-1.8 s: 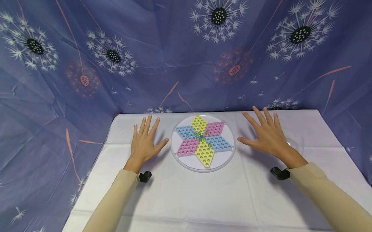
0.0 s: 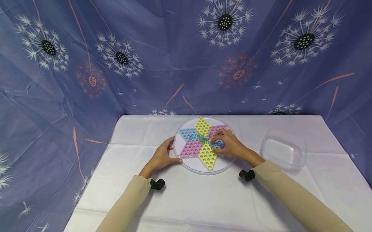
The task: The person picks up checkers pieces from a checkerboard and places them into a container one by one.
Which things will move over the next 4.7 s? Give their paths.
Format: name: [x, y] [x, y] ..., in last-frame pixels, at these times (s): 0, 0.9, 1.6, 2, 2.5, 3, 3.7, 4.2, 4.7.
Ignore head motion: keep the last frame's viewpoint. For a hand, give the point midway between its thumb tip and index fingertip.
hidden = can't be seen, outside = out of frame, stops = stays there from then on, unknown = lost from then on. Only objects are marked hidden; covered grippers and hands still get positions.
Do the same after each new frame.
yellow-green glass marble: [212, 147] [212, 147] [211, 136] [212, 135] [227, 128] [255, 129] [274, 134] [270, 139] [270, 140]
right hand: [215, 149] [216, 150] [216, 137] [217, 134] [230, 130] [258, 130] [277, 135] [275, 140] [273, 141]

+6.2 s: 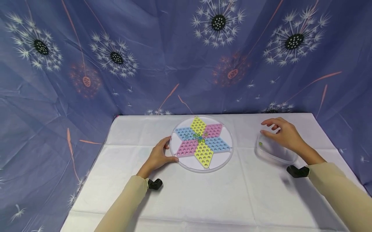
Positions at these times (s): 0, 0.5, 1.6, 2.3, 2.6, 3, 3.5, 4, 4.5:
right hand: [266, 129] [252, 120] [217, 119] [208, 128] [208, 133] [209, 135] [209, 136] [209, 136] [210, 130]

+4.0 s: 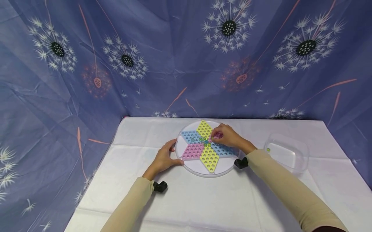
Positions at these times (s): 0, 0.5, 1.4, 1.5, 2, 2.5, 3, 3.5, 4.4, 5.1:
yellow-green glass marble: [212, 138] [213, 133] [228, 127] [233, 126] [260, 129] [275, 134] [278, 141] [273, 147] [269, 159] [269, 159]
right hand: [215, 139] [216, 134] [233, 128] [238, 128] [264, 130] [279, 136] [282, 142] [278, 149] [274, 150] [275, 147]

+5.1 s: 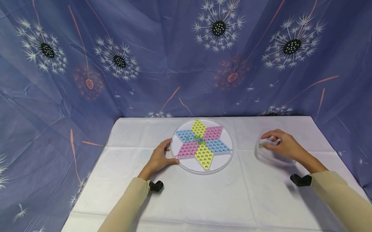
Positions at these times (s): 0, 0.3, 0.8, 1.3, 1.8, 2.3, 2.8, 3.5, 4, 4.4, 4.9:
yellow-green glass marble: [203, 143] [203, 143] [203, 143] [203, 143] [203, 143] [203, 143] [203, 143] [204, 142] [203, 142] [204, 141] [204, 133]
right hand: [266, 143] [264, 137] [255, 128] [240, 128] [221, 130] [212, 134] [207, 140] [207, 144] [207, 144] [208, 143] [207, 134]

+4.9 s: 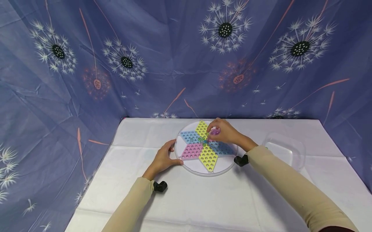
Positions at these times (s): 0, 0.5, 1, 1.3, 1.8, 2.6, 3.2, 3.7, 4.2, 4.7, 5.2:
yellow-green glass marble: [208, 134] [210, 133] [225, 131] [242, 130] [268, 134] [272, 143] [270, 146] [269, 147] [265, 152] stops
right hand: [212, 136] [214, 135] [228, 133] [246, 132] [271, 136] [276, 144] [274, 148] [273, 148] [272, 147] [271, 142] [262, 134]

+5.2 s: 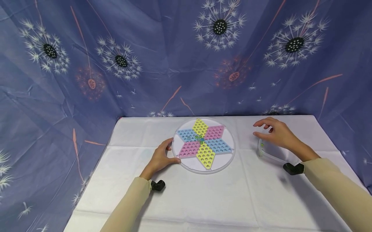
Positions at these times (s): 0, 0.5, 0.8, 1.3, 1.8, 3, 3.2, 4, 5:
blue glass marble: [202, 140] [202, 140] [202, 140] [202, 140] [202, 140] [202, 139] [202, 139] [201, 128] [227, 125]
right hand: [258, 131] [242, 128] [231, 129] [214, 132] [207, 136] [206, 141] [206, 141] [206, 129] [231, 127]

